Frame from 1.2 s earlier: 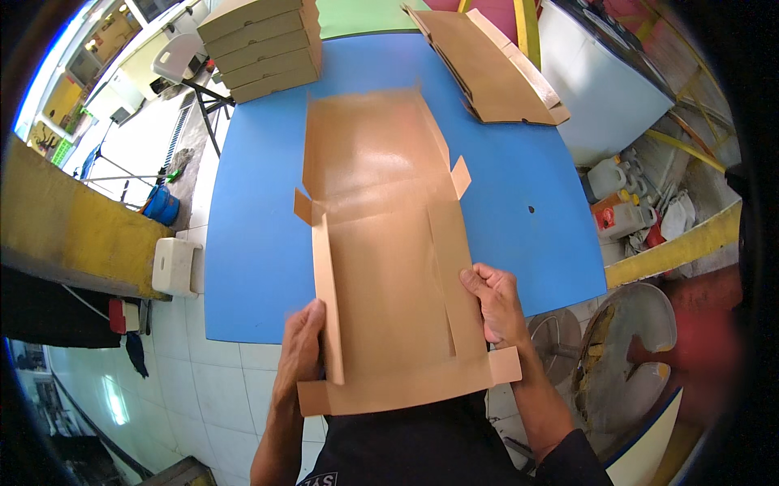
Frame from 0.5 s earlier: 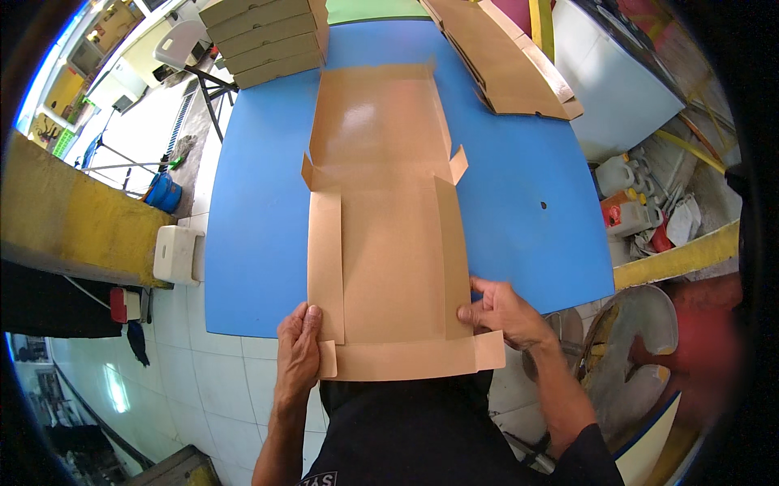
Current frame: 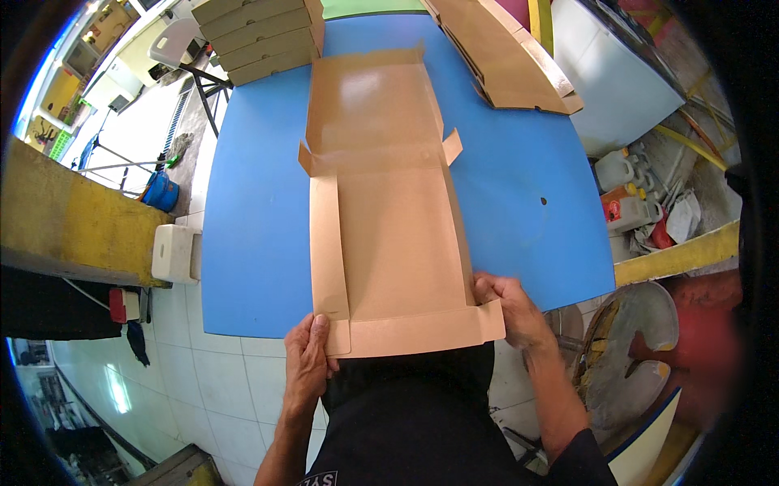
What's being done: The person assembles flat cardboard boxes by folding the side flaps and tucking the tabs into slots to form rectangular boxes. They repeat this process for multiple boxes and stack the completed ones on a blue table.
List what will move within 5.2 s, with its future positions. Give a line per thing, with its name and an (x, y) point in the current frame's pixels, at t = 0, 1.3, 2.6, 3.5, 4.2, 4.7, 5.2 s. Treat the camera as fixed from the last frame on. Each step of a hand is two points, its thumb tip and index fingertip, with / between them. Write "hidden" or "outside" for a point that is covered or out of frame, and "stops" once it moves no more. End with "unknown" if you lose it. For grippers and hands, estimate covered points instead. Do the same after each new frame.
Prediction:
unfolded brown cardboard box: (385, 190) (316, 268) (328, 291) (292, 445) (349, 186) (395, 228) (378, 213)
left hand: (321, 312)/(340, 326) (518, 292)/(579, 192) (118, 130)/(112, 105) (37, 244)/(44, 257) (146, 230)/(158, 231) (345, 330)/(341, 300) (450, 299)/(457, 286)
right hand: (482, 280)/(458, 289) (534, 299)/(529, 248) unknown

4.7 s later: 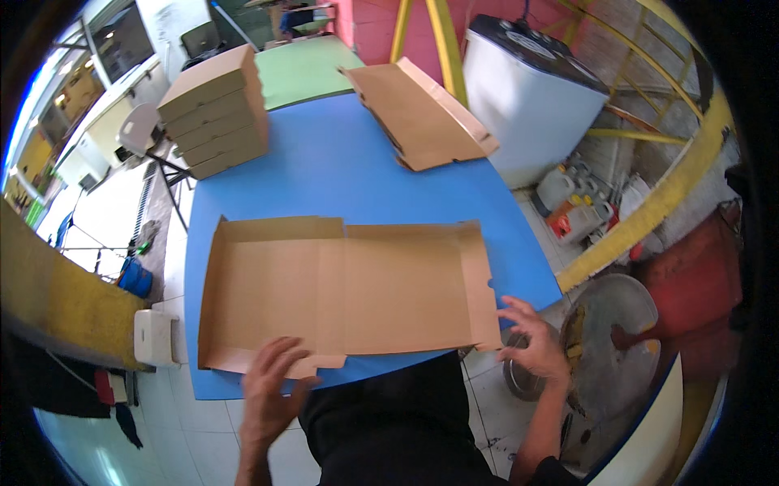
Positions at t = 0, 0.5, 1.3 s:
unfolded brown cardboard box: (341, 292) (327, 283) (333, 297)
left hand: (315, 381)/(307, 355) (401, 342)/(406, 330) (474, 312)/(465, 312)
right hand: (496, 342)/(500, 312) (476, 313)/(468, 302) (458, 322)/(486, 297)

